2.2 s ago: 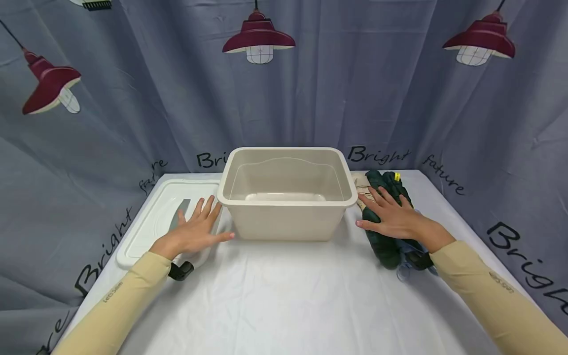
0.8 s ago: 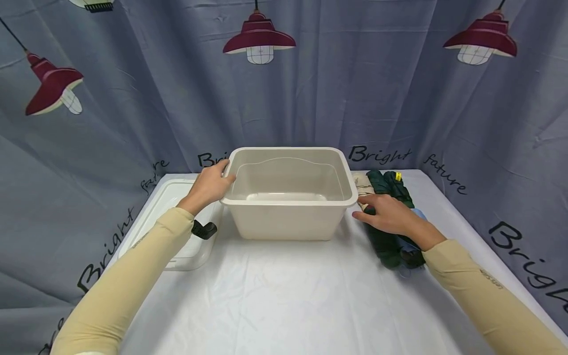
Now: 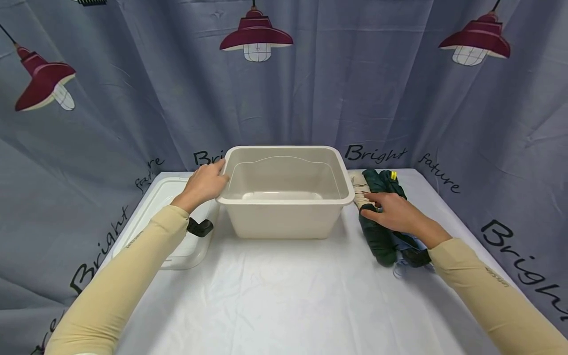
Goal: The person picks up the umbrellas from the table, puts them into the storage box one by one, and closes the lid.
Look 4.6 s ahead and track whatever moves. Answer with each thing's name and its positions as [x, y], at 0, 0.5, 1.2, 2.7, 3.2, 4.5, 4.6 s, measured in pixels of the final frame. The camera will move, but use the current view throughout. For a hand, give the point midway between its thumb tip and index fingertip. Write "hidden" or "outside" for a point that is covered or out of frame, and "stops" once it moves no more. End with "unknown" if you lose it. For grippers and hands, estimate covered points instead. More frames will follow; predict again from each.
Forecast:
dark green folded umbrella: [378, 238] [378, 238] [374, 235] [369, 237] [369, 236] [373, 188] [370, 183]
right hand: [370, 204] [373, 207] [370, 212] [361, 213] [362, 211] [369, 161] [368, 157]

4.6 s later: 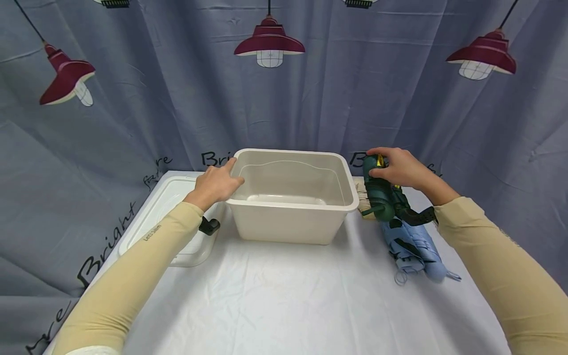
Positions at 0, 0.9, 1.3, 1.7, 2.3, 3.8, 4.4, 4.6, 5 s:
dark green folded umbrella: [377, 188] [344, 166] [321, 169] [302, 171] [286, 178] [268, 197] [261, 198] [259, 198] [252, 199]
right hand: [375, 164] [343, 143] [320, 146] [299, 150] [283, 160] [268, 194] [263, 196] [262, 196] [253, 196]

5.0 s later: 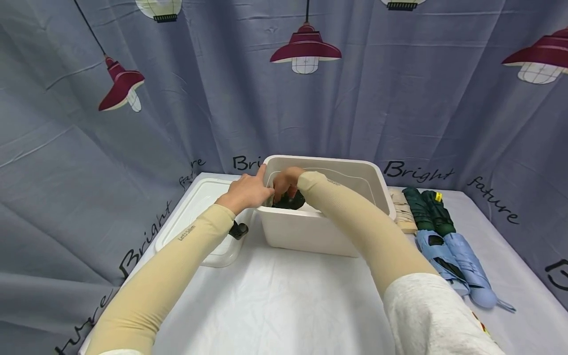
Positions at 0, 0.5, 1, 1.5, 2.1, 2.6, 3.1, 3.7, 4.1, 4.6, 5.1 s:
right hand: [282, 201] [281, 204] [282, 201] [280, 198] [294, 198] [291, 208] [285, 208] [284, 210] [282, 210] [283, 209] [293, 202]

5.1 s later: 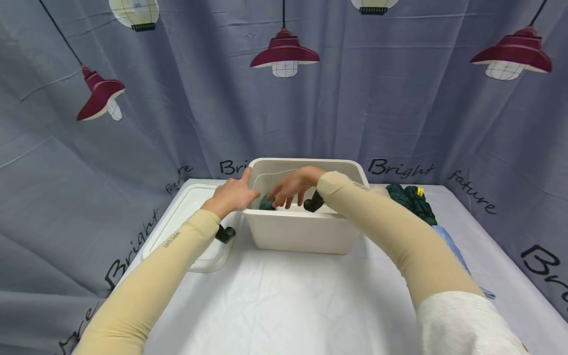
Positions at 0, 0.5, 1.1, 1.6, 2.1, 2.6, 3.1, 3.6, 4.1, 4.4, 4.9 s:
right hand: [278, 203] [293, 193] [316, 186] [344, 184] [372, 184] [394, 192] [408, 198] [413, 210] [416, 223] [418, 231] [416, 233]

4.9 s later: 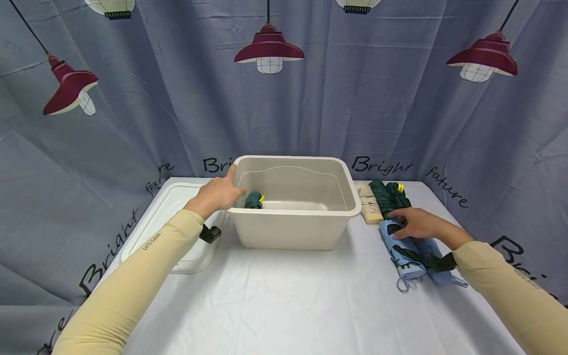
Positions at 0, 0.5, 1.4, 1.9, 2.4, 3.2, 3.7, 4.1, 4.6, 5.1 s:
light blue and black folded umbrella: [402, 248] [399, 249] [397, 249] [396, 249] [393, 243] [385, 221] [384, 207] [381, 195] [373, 180] [351, 174]
right hand: [397, 228] [393, 229] [392, 229] [390, 229] [384, 220] [377, 200] [376, 186] [374, 173] [366, 158] [346, 152]

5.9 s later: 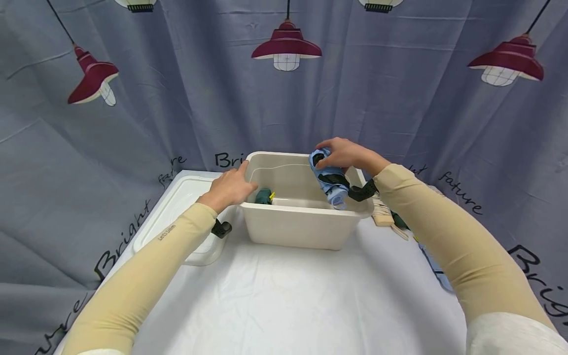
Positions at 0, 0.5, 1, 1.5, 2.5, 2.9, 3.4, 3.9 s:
light blue and black folded umbrella: [329, 177] [315, 184] [303, 193] [296, 199] [286, 200] [282, 201] [277, 200] [276, 199]
right hand: [322, 158] [307, 167] [296, 180] [290, 191] [284, 199] stops

